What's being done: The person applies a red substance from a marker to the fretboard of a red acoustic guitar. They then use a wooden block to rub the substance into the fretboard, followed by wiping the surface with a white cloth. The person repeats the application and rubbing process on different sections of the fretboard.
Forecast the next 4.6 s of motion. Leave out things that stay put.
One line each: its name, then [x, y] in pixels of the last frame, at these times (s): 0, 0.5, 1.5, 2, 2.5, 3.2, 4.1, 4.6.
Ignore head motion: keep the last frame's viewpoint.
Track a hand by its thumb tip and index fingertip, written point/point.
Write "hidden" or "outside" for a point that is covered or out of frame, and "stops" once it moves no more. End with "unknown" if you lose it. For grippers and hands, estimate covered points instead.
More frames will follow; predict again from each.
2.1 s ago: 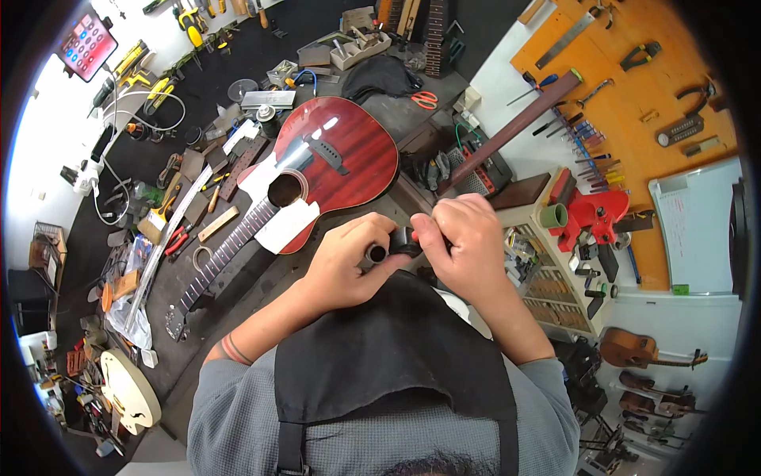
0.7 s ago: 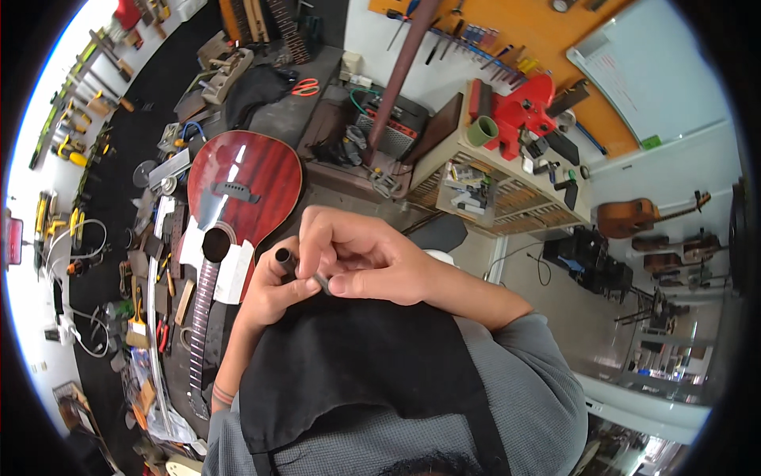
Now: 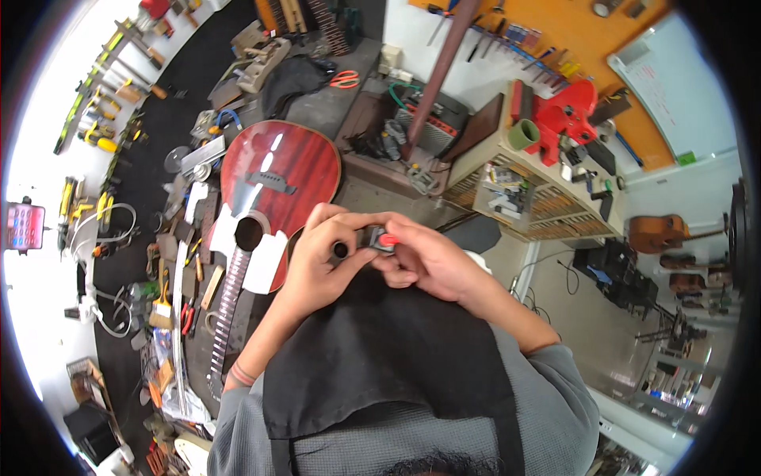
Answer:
black marker with red end: [340, 250] [347, 249] [376, 266] [377, 268] [378, 271] [362, 265] [318, 248] [320, 245]
dark ink bottle with red nozzle: [382, 239] [395, 211] [393, 231] [394, 236] [393, 241] [396, 215] [352, 235] [351, 229]
small red bottle cap: hidden hidden hidden hidden hidden hidden [394, 223] [388, 208]
left hand: [372, 253]/[346, 250] [373, 253]/[362, 244] [398, 279]/[389, 252] [398, 283]/[389, 257] [397, 285]/[388, 260] [387, 277]/[379, 253] [358, 249]/[344, 219] [358, 245]/[343, 218]
right hand: [393, 216]/[363, 222] [406, 192]/[379, 200] [383, 234]/[372, 207] [385, 242]/[372, 214] [385, 245]/[371, 218] [415, 192]/[375, 196] [402, 224]/[396, 194] [393, 214]/[401, 188]

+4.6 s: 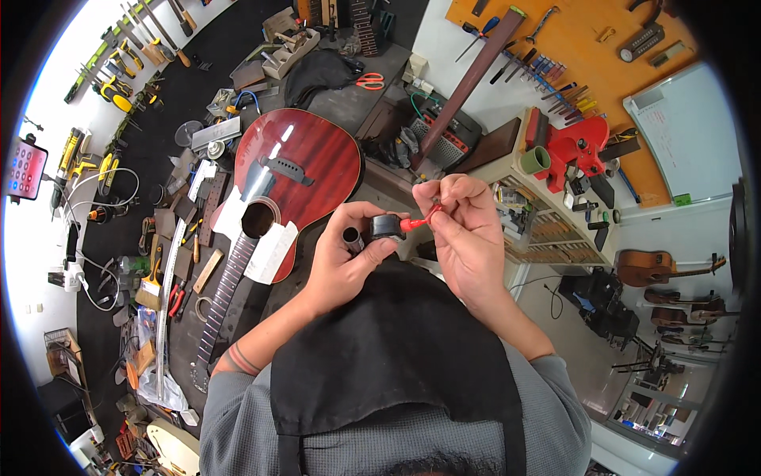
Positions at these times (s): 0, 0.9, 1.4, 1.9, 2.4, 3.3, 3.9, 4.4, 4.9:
black marker with red end: [353, 238] [354, 235] [365, 246] [381, 242] [410, 234] [512, 298] [530, 213] [495, 184] [453, 153]
red marker cap: hidden hidden hidden hidden hidden hidden [512, 197] [515, 203] [480, 160]
dark ink bottle with red nozzle: [388, 226] [389, 228] [398, 239] [416, 238] [440, 232] [503, 218] [486, 226] [487, 231] hidden
small red bottle cap: [435, 211] [425, 219] [431, 241] [447, 243] [468, 237] [512, 222] [494, 230] [494, 231] hidden
left hand: [393, 243]/[380, 215] [393, 242]/[382, 218] [402, 254]/[392, 225] [419, 253]/[411, 223] [442, 246]/[435, 217] [511, 305]/[533, 275] [588, 243]/[594, 215] [575, 256]/[583, 234] [437, 130]/[443, 176]
right hand: [438, 216]/[453, 193] [421, 222]/[425, 203] [429, 241]/[432, 245] [445, 245]/[448, 236] [464, 242]/[468, 242] [516, 219]/[509, 229] [494, 231]/[492, 236] [499, 232]/[505, 228] [489, 211]/[490, 202]

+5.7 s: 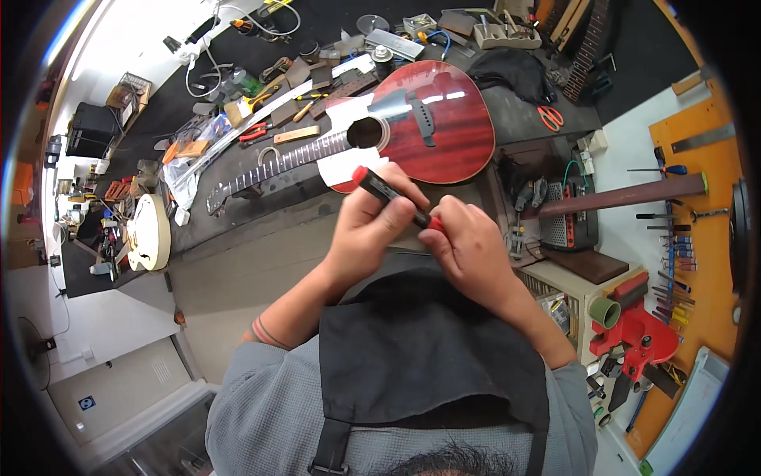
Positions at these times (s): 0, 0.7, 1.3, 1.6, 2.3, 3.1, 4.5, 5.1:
black marker with red end: [391, 196] [142, 169] [130, 207] [134, 215] [195, 197] [234, 178] [219, 200] [186, 212]
red marker cap: [435, 224] [224, 199] [193, 211] [199, 210] [271, 212] [294, 214] [297, 213] [234, 213]
left hand: [408, 197]/[421, 204] [129, 166]/[146, 160] [121, 208]/[132, 197] [124, 219]/[135, 207] [198, 195]/[194, 189] [243, 181]/[229, 163] [230, 205]/[204, 191] [189, 214]/[170, 204]
right hand: [422, 235]/[436, 228] [213, 210]/[220, 201] [190, 219]/[177, 208] [199, 219]/[184, 210] [272, 214]/[267, 208] [293, 215]/[296, 212] [293, 215]/[297, 210] [229, 220]/[228, 211]

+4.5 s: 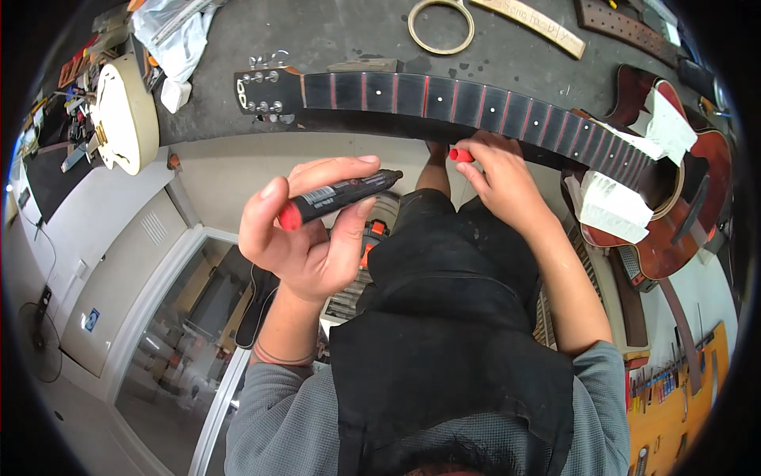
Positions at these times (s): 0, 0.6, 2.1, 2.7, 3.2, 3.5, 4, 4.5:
black marker with red end: [340, 196] [244, 297] [275, 266] outside outside stops
red marker cap: [461, 155] [400, 254] [379, 318] outside outside stops
long wooden sanding block: [531, 23] [531, 23] [531, 23] [512, 19] [529, 14] [299, 142] [309, 218] [426, 77]
left hand: [368, 194]/[277, 174] [262, 316]/[155, 268] [239, 301]/[171, 234] outside outside [284, 30]/[312, 103] [338, 221]/[335, 239] [402, 102]/[430, 64]
right hand: [461, 166]/[463, 151] [392, 287]/[389, 258] [366, 347]/[385, 314] [534, 34]/[538, 5] [556, 21]/[530, 48] [321, 204]/[343, 191] [334, 253]/[360, 235] [641, 196]/[653, 199]

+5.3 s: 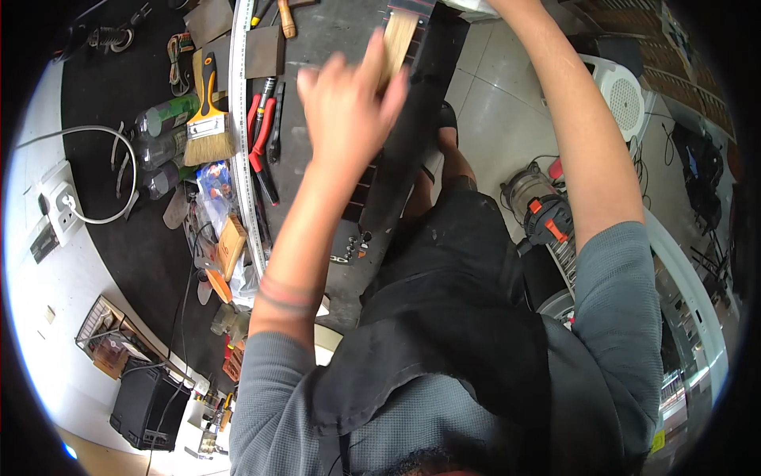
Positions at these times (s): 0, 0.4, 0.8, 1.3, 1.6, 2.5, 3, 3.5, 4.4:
long wooden sanding block: [394, 50] [362, 148] [355, 164] [390, 37] outside outside outside outside outside
left hand: [398, 75]/[380, 34] [371, 167]/[353, 127] [359, 186]/[339, 144] [394, 72]/[372, 30] outside [410, 16]/outside [405, 34]/outside [408, 26]/outside [405, 26]/outside

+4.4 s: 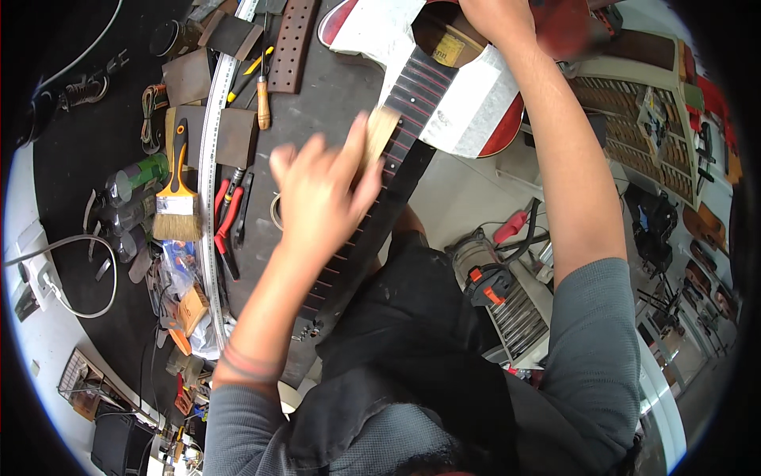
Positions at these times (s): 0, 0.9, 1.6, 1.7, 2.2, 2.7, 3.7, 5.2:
long wooden sanding block: [375, 140] [429, 50] [387, 162] [390, 155] [393, 150] [395, 153] [413, 124] [415, 89]
left hand: [376, 161]/[361, 113] [424, 76]/[408, 47] [389, 176]/[380, 129] [393, 167]/[385, 120] [395, 164]/[391, 118] [397, 165]/[394, 118] [415, 137]/[413, 94] [415, 112]/[403, 74]

